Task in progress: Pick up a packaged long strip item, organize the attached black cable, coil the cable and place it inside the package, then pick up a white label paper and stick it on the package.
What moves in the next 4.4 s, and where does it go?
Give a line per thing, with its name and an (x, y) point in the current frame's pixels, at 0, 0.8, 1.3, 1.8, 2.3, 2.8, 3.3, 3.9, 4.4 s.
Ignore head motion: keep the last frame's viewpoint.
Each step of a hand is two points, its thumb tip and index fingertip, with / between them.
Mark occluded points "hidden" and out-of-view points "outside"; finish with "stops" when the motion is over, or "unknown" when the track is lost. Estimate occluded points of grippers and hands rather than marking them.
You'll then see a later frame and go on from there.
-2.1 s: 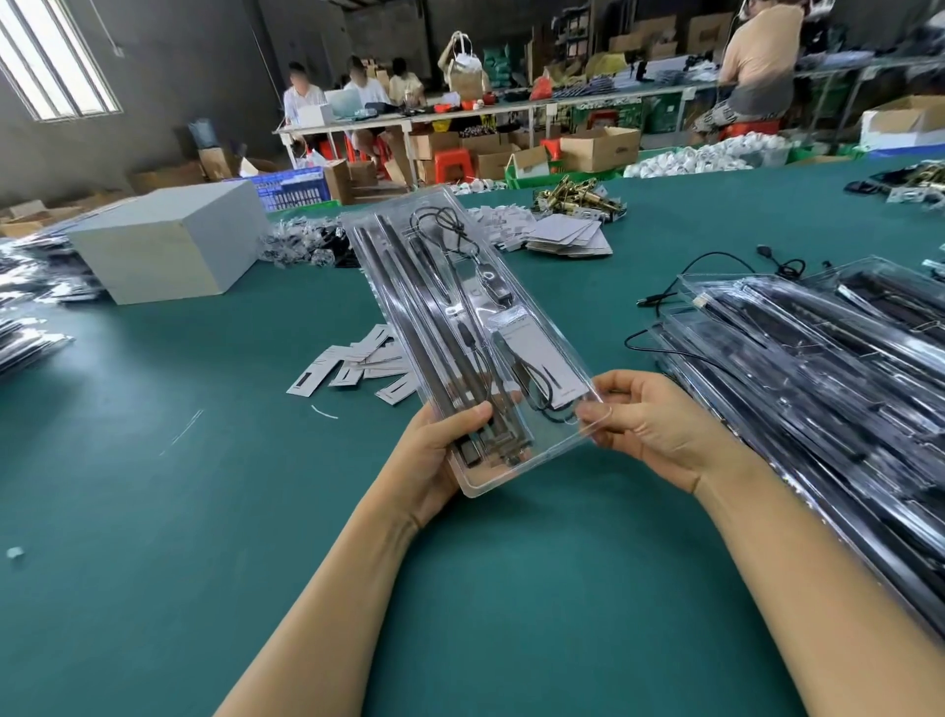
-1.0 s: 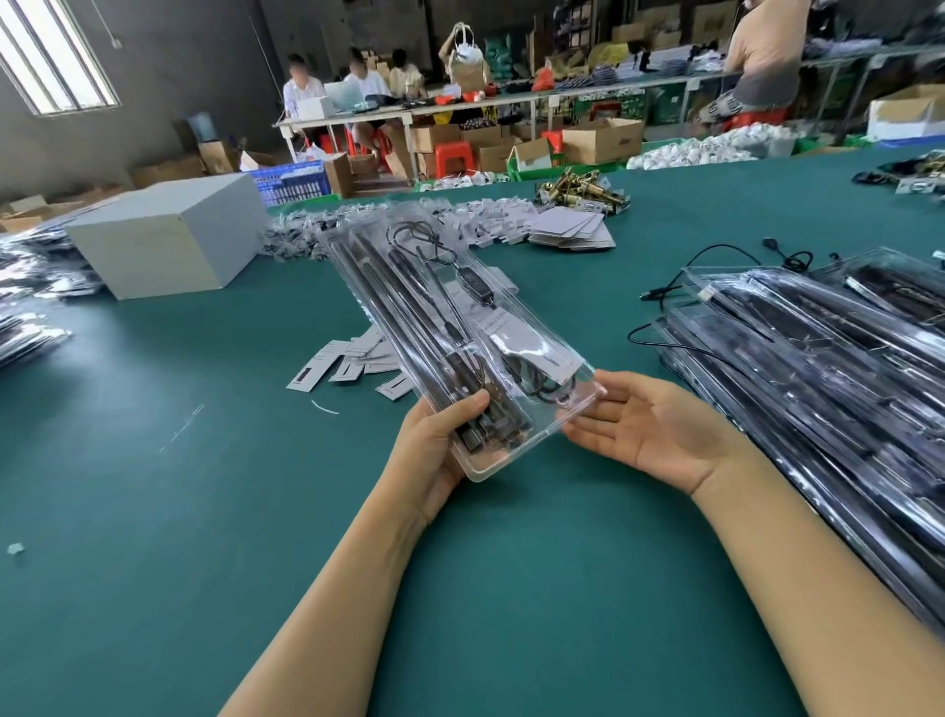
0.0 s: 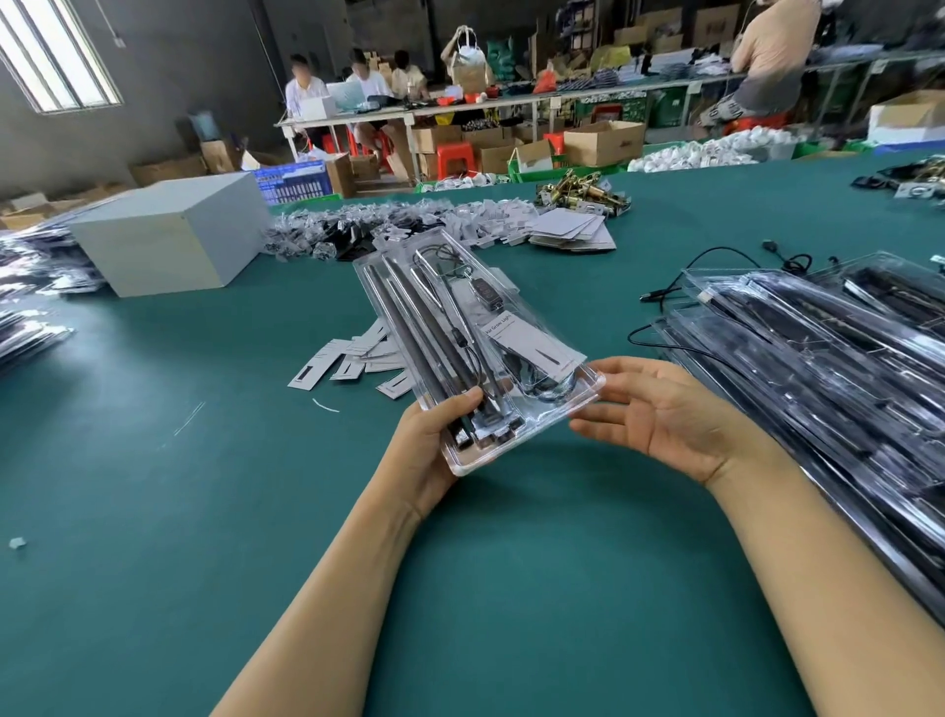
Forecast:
clear blister package of black strips with cable and white card: (472, 346) (496, 343) (512, 366) (515, 369) (514, 366) (484, 344) (456, 331) (450, 319) (441, 297)
left hand: (484, 401)/(498, 382) (492, 424)/(502, 395) (504, 415)/(507, 397) (557, 456)/(557, 452) (546, 457)/(557, 449) (477, 386)/(467, 386) (484, 398)/(459, 364) (485, 395)/(457, 356) (489, 393)/(459, 356)
right hand: (593, 383)/(577, 377) (560, 444)/(553, 426) (550, 436)/(554, 428) (578, 435)/(554, 435) (552, 446)/(556, 430) (561, 426)/(560, 392) (570, 403)/(581, 366) (572, 413)/(583, 398) (579, 409)/(588, 395)

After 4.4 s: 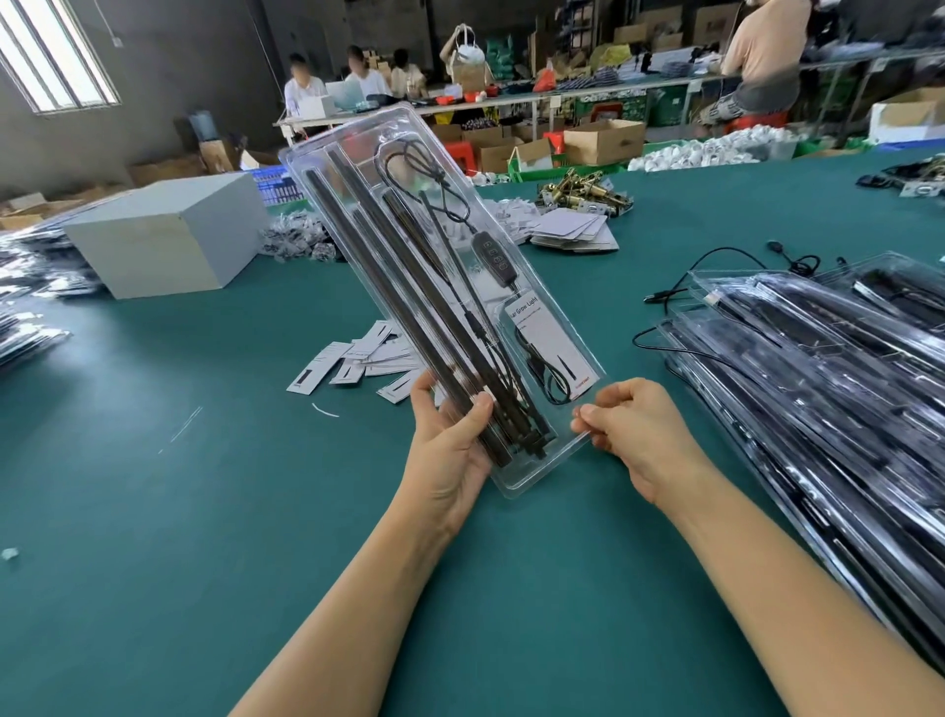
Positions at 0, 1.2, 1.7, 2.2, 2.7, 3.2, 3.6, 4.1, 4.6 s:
clear blister package of black strips with cable and white card: (443, 300) (417, 356) (529, 308) (502, 401) (482, 406) (496, 409) stops
white sheet of barcode labels: (477, 269) (477, 269) (477, 269) (477, 269) (477, 269) (477, 269) (477, 269) (552, 256) (566, 205)
left hand: (493, 398)/(462, 360) (407, 357)/(374, 338) (379, 350)/(385, 354) (363, 379)/(362, 374) (379, 417)/(366, 416) (315, 420)/(317, 420) (417, 299)/(399, 276) (503, 281)/(509, 268) (472, 223)/(447, 197)
right hand: (585, 415)/(594, 400) (495, 438)/(521, 366) (629, 333)/(671, 294) (643, 341)/(657, 361) (575, 400)/(593, 368) (605, 399)/(589, 377) (606, 395)/(590, 380) (598, 389)/(584, 370) (583, 386)/(638, 341)

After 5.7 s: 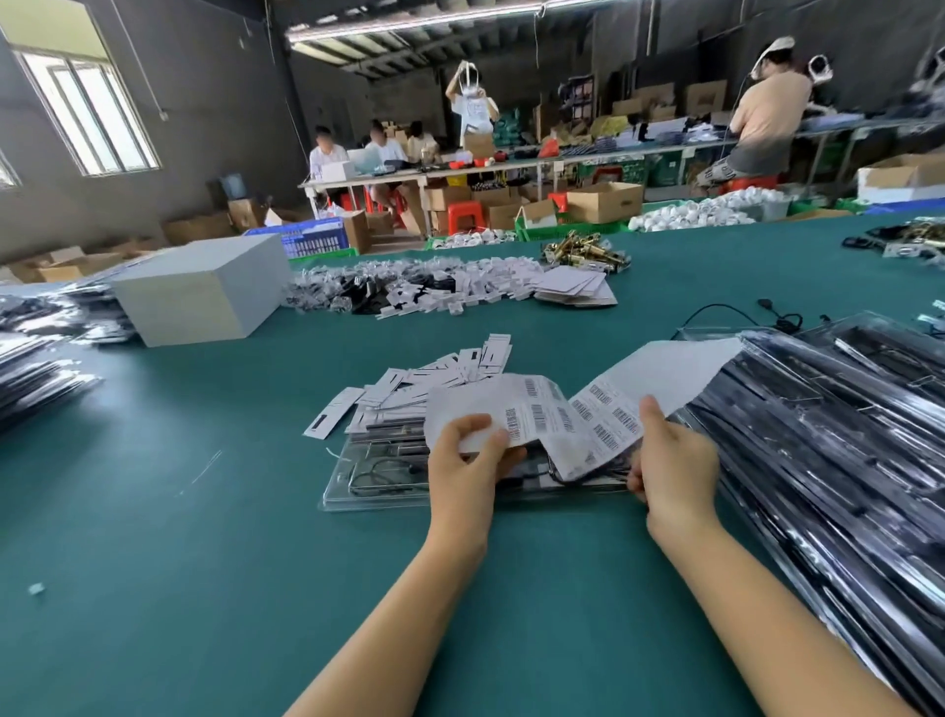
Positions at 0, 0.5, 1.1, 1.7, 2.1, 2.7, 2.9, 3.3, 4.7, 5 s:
clear blister package of black strips with cable and white card: (413, 470) (413, 470) (413, 470) (413, 470) (413, 470) (413, 470) (413, 470) (413, 470) (546, 438) (551, 441)
white sheet of barcode labels: (576, 414) (576, 405) (576, 418) (538, 429) (520, 414) (722, 556) (700, 582) (758, 605) (655, 597) (655, 597)
small white barcode sticker: hidden hidden (538, 434) (583, 396) (630, 373) (692, 265) (556, 292) (499, 380) (431, 432) (425, 445)
left hand: (500, 431)/(497, 421) (519, 437)/(513, 420) (528, 439)/(521, 417) (481, 443)/(496, 423) (450, 426)/(456, 398) (699, 610)/(687, 475) (712, 607)/(680, 547) (662, 618)/(672, 598) (401, 429)/(403, 428) (403, 438)/(407, 434)
right hand: (649, 399)/(639, 455) (538, 451)/(539, 429) (537, 448)/(541, 446) (609, 405)/(598, 409) (654, 376)/(654, 375) (722, 267)/(730, 261) (580, 289)/(583, 281) (523, 383)/(503, 384) (448, 409)/(453, 426) (443, 418)/(448, 443)

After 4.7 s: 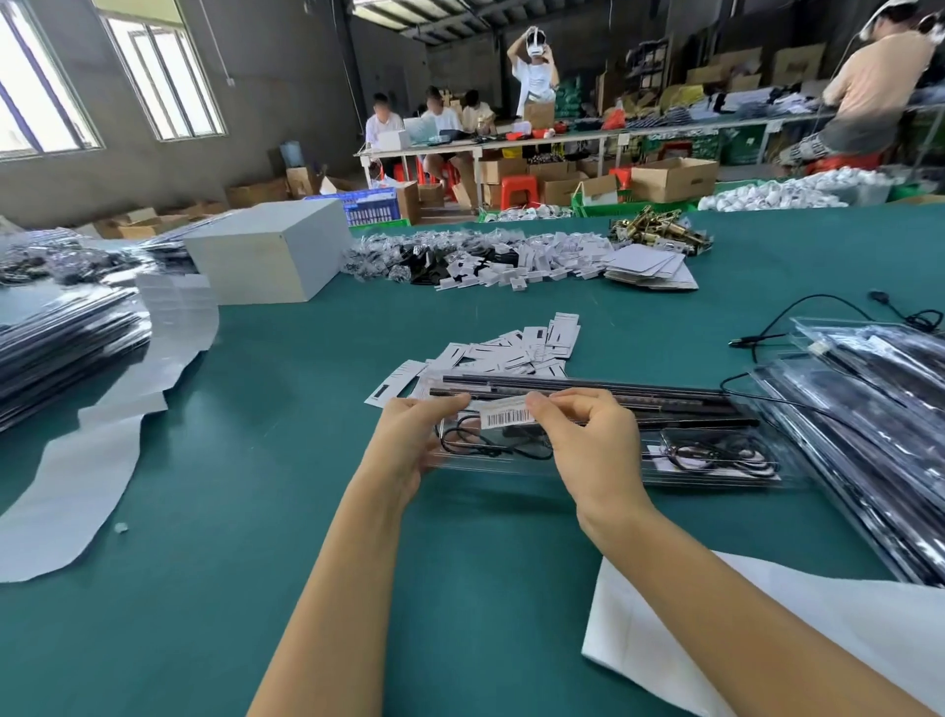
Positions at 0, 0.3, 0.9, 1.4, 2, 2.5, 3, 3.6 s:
clear blister package of black strips with cable and white card: (628, 429) (634, 432) (632, 434) (633, 435) (644, 423) (591, 318) (699, 291) (534, 262)
small white barcode sticker: (508, 412) (501, 426) (496, 435) (496, 437) (493, 417) hidden hidden hidden
left hand: (471, 406)/(472, 405) (473, 416)/(475, 411) (484, 428)/(454, 403) (480, 436)/(435, 421) (456, 409)/(458, 398) (417, 345)/(457, 353) (559, 400)/(553, 375) (417, 295)/(430, 305)
right hand: (527, 390)/(533, 408) (520, 399)/(526, 425) (519, 417)/(524, 438) (519, 423)/(527, 414) (524, 403)/(534, 410) (598, 343)/(600, 322) (708, 315)/(679, 313) (677, 366)/(651, 381)

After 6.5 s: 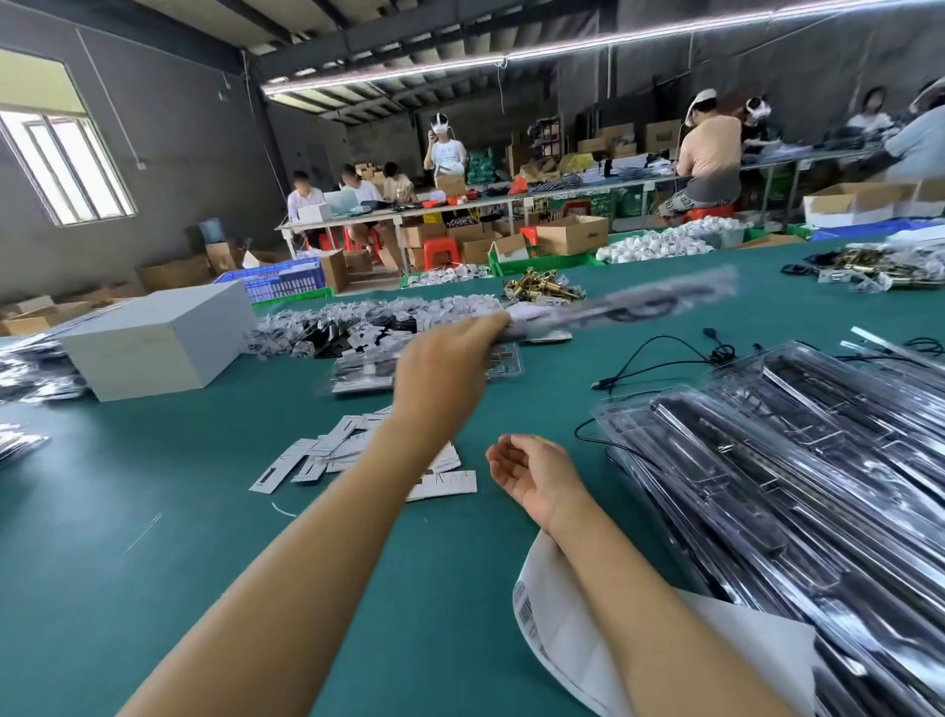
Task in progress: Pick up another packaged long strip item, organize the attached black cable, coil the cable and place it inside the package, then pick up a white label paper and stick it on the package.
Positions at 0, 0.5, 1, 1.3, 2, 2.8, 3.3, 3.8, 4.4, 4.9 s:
clear blister package of black strips with cable: (554, 321) (404, 324) (442, 443) (450, 437) (454, 436) (453, 433) (450, 436) (448, 430) (449, 420) (453, 427)
left hand: (502, 351)/(507, 331) (374, 335)/(381, 318) (433, 514)/(441, 465) (372, 446)/(371, 445) (311, 486)/(318, 479) (344, 505)/(335, 460) (337, 497)/(338, 475) (345, 476)/(347, 447) (354, 465)/(333, 431) (364, 481)/(352, 457)
right hand: (509, 447)/(502, 446) (502, 440)/(497, 437) (508, 406)/(523, 410) (509, 427)/(517, 424) (533, 403)/(526, 406) (514, 409)/(517, 407) (510, 410)/(518, 410) (396, 472)/(422, 465) (416, 458)/(416, 441) (413, 478)/(411, 473)

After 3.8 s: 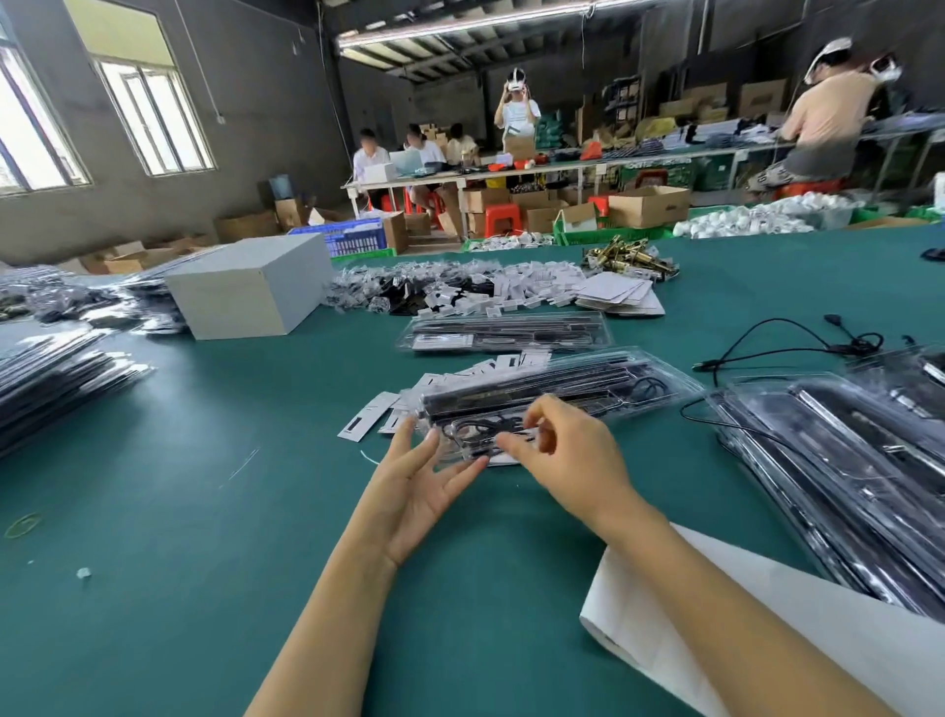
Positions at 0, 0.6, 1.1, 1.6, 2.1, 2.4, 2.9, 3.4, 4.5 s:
clear blister package of black strips with cable: (554, 396) (559, 386) (561, 394) (561, 400) (557, 399) (544, 403) (534, 415) (536, 420) (545, 421)
white sheet of barcode labels: (775, 621) (775, 621) (775, 621) (775, 621) (775, 621) (775, 621) (775, 621) (752, 604) (737, 628)
left hand: (446, 432)/(444, 403) (459, 422)/(434, 386) (465, 439)/(452, 414) (463, 466)/(433, 429) (494, 456)/(468, 445) (484, 473)/(489, 479) (480, 475)/(483, 503) (689, 553)/(669, 505) (422, 424)/(402, 430)
right hand: (498, 434)/(522, 430) (520, 421)/(521, 404) (513, 442)/(513, 437) (522, 425)/(533, 470) (523, 445)/(529, 452) (513, 451)/(519, 458) (574, 404)/(593, 433) (589, 371)/(594, 403) (602, 419)/(591, 436)

